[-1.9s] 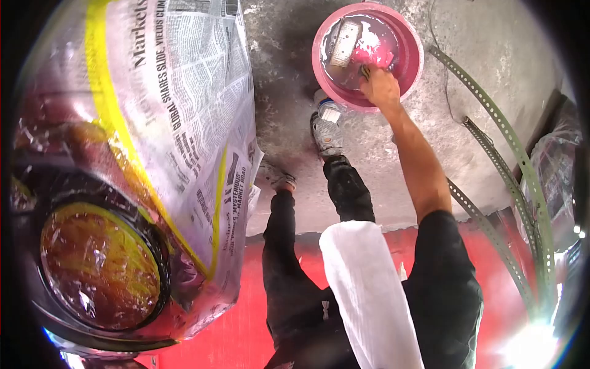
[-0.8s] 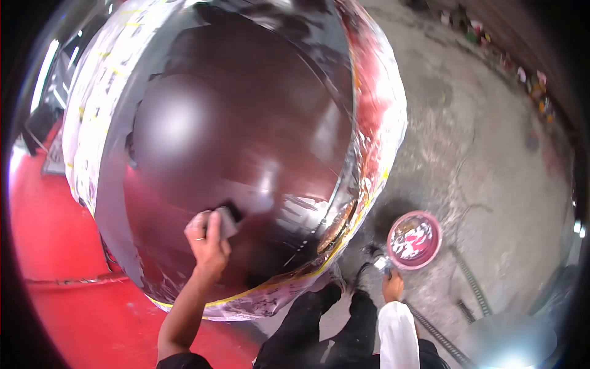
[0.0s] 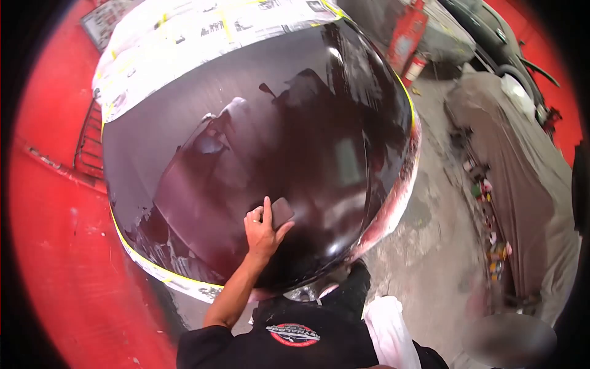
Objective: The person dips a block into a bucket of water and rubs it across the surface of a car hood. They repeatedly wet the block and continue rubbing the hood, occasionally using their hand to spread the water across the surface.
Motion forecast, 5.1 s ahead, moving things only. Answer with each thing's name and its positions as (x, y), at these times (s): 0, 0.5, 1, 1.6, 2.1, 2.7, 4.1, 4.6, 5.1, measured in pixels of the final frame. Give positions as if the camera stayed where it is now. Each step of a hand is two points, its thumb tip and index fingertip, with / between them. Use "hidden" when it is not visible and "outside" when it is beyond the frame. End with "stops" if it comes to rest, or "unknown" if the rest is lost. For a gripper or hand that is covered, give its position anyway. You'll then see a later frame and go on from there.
sandpaper-wrapped sanding block: (393, 297) (447, 232) (441, 151) (392, 114) (333, 118) (320, 98) (347, 108) (345, 104) (359, 122)
flat grey rectangular block: (279, 213) (298, 171) (290, 169) (290, 176) stops
left hand: (287, 221)/(269, 196) (305, 173)/(290, 161) (298, 171)/(280, 163) (401, 111)/(369, 108) (339, 111)/(315, 116) (326, 103)/(316, 95) (352, 112)/(344, 102) (349, 110)/(342, 99) (359, 129)/(356, 114)
right hand: (377, 301)/(382, 300) (442, 231)/(445, 229) (435, 152)/(437, 147) (383, 107)/(384, 114) (381, 66)/(379, 60) (386, 70)/(383, 62) (386, 72)/(385, 64) (384, 71)/(384, 63) (384, 79)/(390, 70)

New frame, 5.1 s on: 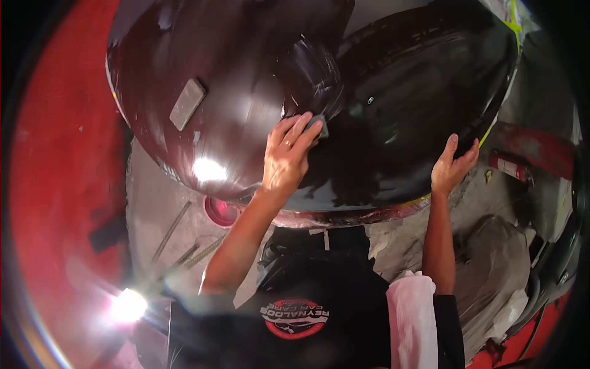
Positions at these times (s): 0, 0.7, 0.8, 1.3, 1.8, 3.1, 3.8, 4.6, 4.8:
sandpaper-wrapped sanding block: (315, 127) (324, 116) (348, 89) (323, 123) (353, 87) (344, 60) (354, 77) (335, 113) (345, 61)
left hand: (311, 133)/(322, 114) (313, 126)/(331, 108) (332, 104)/(352, 86) (319, 128)/(332, 111) (341, 99)/(359, 79) (338, 71)/(353, 51) (344, 91)/(359, 71) (326, 126)/(340, 106) (336, 73)/(349, 53)

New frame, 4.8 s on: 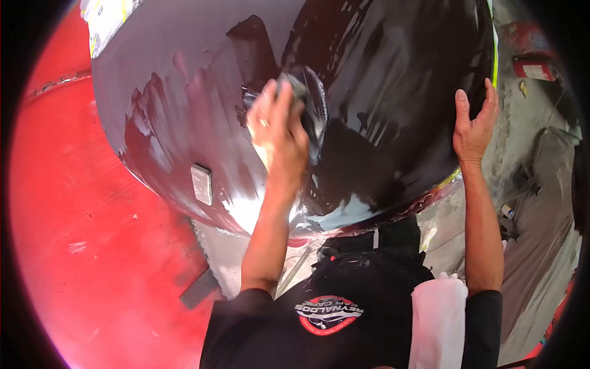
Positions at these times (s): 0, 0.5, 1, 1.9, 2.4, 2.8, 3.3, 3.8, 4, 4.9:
sandpaper-wrapped sanding block: (291, 89) (279, 97) (305, 119) (264, 80) (303, 123) (303, 126) (267, 89) (308, 133) (308, 134) (311, 142)
left hand: (293, 104)/(288, 80) (284, 108)/(273, 84) (312, 127)/(300, 108) (274, 92)/(257, 73) (307, 133)/(296, 112) (307, 138)/(297, 119) (280, 107)/(261, 84) (314, 147)/(300, 128) (313, 150)/(302, 130) (244, 183)/(199, 205)

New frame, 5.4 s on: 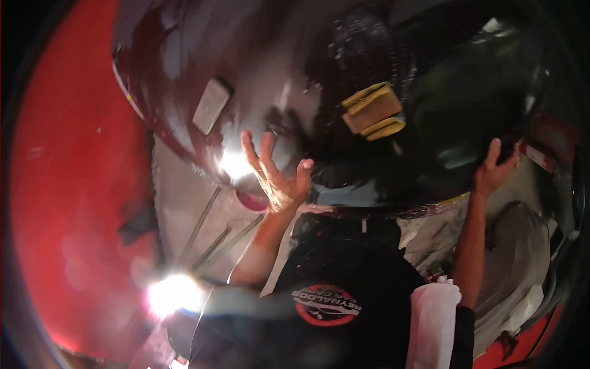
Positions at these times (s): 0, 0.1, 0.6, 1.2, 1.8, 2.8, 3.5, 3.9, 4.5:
sandpaper-wrapped sanding block: (373, 112) (373, 112) (380, 104) (386, 71) outside outside outside (369, 84) outside
left hand: (324, 161)/(265, 129) (366, 161)/(321, 113) (386, 118)/(388, 107) (390, 85)/(394, 73) outside (383, 12)/outside (352, 8)/outside (373, 97)/(375, 74) outside
right hand: (497, 137)/(515, 141) (497, 138)/(515, 141) (493, 139)/(516, 143) (489, 154)/(512, 141) (492, 155)/(514, 141) stops

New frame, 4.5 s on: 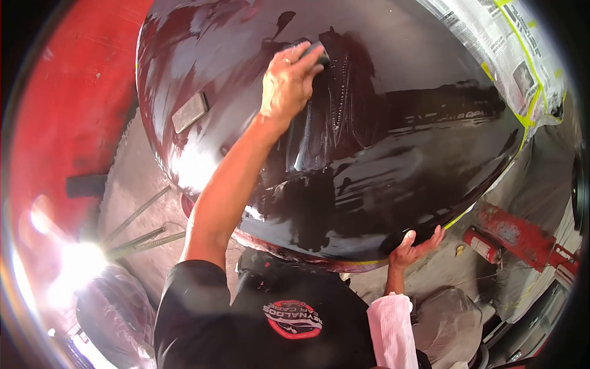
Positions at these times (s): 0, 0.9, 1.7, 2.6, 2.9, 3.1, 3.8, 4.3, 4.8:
sandpaper-wrapped sanding block: (315, 56) (333, 48) (324, 57) (334, 66) (329, 75) (334, 101) (311, 44) (318, 73) (321, 103)
left hand: (318, 64)/(322, 44) (331, 58)/(339, 39) (323, 68)/(331, 48) (335, 81)/(337, 60) (324, 93)/(333, 70) (329, 122)/(337, 99) (316, 53)/(318, 37) (319, 84)/(322, 66) (317, 115)/(322, 96)

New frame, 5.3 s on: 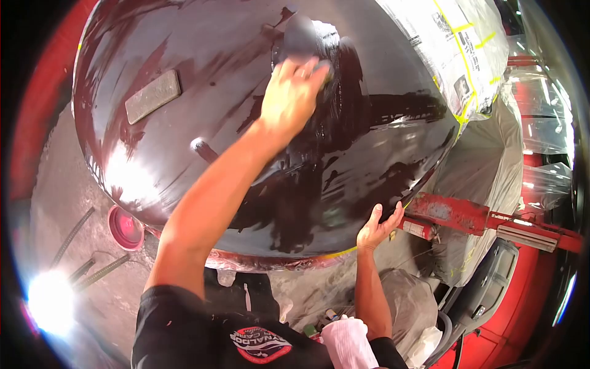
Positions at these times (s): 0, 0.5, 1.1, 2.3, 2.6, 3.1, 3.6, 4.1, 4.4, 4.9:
sandpaper-wrapped sanding block: (321, 72) (312, 89) (317, 77) (332, 66) (326, 67) (318, 96) (333, 64) (321, 99) (329, 80) (326, 70)
left hand: (316, 83)/(326, 65) (307, 99)/(317, 83) (308, 90)/(321, 74) (329, 73)/(340, 56) (320, 75)/(335, 59) (307, 105)/(320, 94) (322, 72)/(338, 60) (312, 109)/(327, 94) (322, 90)/(335, 77) (318, 78)/(333, 65)

